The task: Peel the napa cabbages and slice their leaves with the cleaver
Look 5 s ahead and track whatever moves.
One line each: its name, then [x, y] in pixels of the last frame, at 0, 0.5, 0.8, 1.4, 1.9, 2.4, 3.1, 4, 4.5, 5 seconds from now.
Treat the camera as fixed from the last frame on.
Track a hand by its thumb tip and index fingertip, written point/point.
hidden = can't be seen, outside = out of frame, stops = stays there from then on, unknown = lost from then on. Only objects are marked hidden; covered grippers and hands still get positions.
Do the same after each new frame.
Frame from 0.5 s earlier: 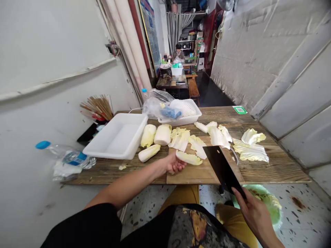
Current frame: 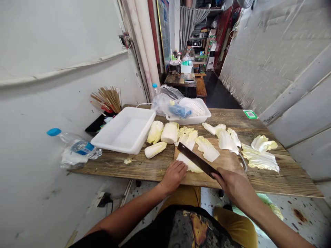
black cleaver: [197, 160] [192, 161] [193, 160] [190, 160] [206, 171] [231, 183] [228, 183] [262, 200] [259, 192] [257, 185]
napa cabbage leaf: [189, 164] [192, 168] [192, 167] [192, 167] [192, 164] [192, 165] [189, 168] [220, 160] [249, 137] [249, 137]
left hand: [186, 173]/[188, 168] [182, 172]/[187, 168] [182, 171]/[186, 168] [182, 170]/[186, 167] [182, 169]/[186, 167] [186, 168]/[188, 164] [184, 139]/[181, 142] [223, 164]/[215, 162] [241, 139]/[243, 141] [211, 158]/[212, 156]
right hand: [214, 173]/[217, 178] [208, 170]/[212, 173] [209, 171]/[214, 174] [206, 169]/[212, 173] [225, 182]/[230, 187] [244, 209]/[243, 207] [238, 204]/[235, 202] [266, 226]/[259, 226] unknown

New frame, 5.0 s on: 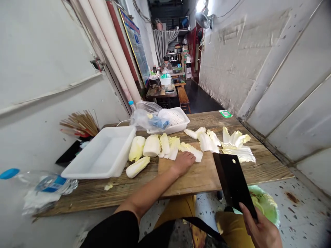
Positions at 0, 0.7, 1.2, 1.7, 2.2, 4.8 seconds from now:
black cleaver: [234, 180] [214, 171] [186, 171] [187, 170] [185, 172] hidden
napa cabbage leaf: [192, 151] [190, 162] [185, 178] [187, 178] [183, 178] [174, 145]
left hand: [193, 163]/[195, 161] [189, 178]/[187, 175] [175, 179]/[179, 175] [176, 180]/[179, 176] [171, 182]/[175, 178] [175, 149]/[173, 149]
right hand: [241, 208]/[242, 209] [226, 194]/[229, 196] [201, 179]/[206, 183] [202, 178]/[208, 183] [201, 178]/[205, 181] unknown

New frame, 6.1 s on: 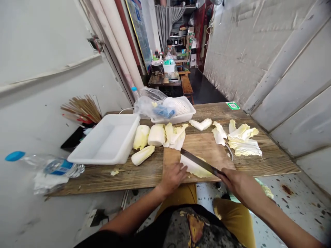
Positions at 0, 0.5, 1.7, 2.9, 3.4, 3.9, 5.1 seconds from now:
black cleaver: [201, 163] [197, 162] [205, 157] hidden hidden [239, 172] [193, 156]
broad napa cabbage leaf: [196, 167] [196, 167] [195, 158] [192, 139] stops
small napa cabbage leaf: [206, 124] [206, 124] [206, 124] [208, 122] [206, 114] [196, 161] [191, 161]
left hand: [185, 171]/[186, 165] [185, 173]/[189, 168] [183, 173]/[187, 168] [210, 130]/[209, 123] [208, 116]/[205, 115] [194, 155]/[193, 156] [183, 165]/[186, 161]
right hand: [219, 174]/[224, 181] [214, 168]/[221, 173] [218, 157]/[224, 160] unknown

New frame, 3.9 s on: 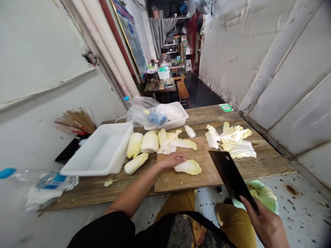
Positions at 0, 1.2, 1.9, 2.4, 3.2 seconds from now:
black cleaver: [230, 176] [185, 161] [187, 158] [214, 161] [196, 174]
small napa cabbage leaf: [188, 167] [181, 166] [177, 166] [180, 168] [187, 149]
left hand: [186, 160]/[186, 161] [174, 171]/[178, 167] [171, 178]/[174, 175] [178, 158]/[179, 158] [168, 133]/[168, 134]
right hand: [243, 203]/[242, 204] [200, 165]/[207, 168] [202, 166]/[207, 170] [224, 179]/[225, 179] [224, 185]/[218, 187]

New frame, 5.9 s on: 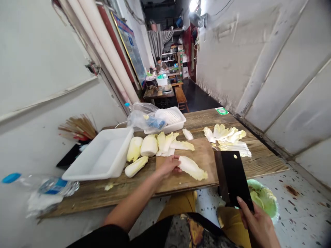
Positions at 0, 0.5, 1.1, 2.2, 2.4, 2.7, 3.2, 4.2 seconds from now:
black cleaver: [234, 179] [182, 169] [181, 169] [220, 161] [222, 167] [211, 179] [214, 180] [242, 186]
napa cabbage leaf: [192, 167] [181, 177] [183, 177] [182, 157] [198, 169] [197, 170] stops
cut cabbage leaf strip: hidden hidden hidden hidden [180, 161] [183, 160] [158, 155] [171, 139]
left hand: [179, 159]/[179, 156] [172, 178]/[175, 174] [170, 178]/[175, 173] [183, 169]/[185, 167] [194, 169]/[195, 166] [177, 167]/[177, 157] [155, 161]/[156, 163] [173, 149]/[174, 150]
right hand: [238, 199]/[241, 212] [197, 180]/[203, 186] [196, 175]/[202, 180] [227, 178]/[229, 185] [231, 186]/[232, 191] [220, 192]/[230, 204] [220, 190]/[229, 200] [247, 203]/[253, 224]

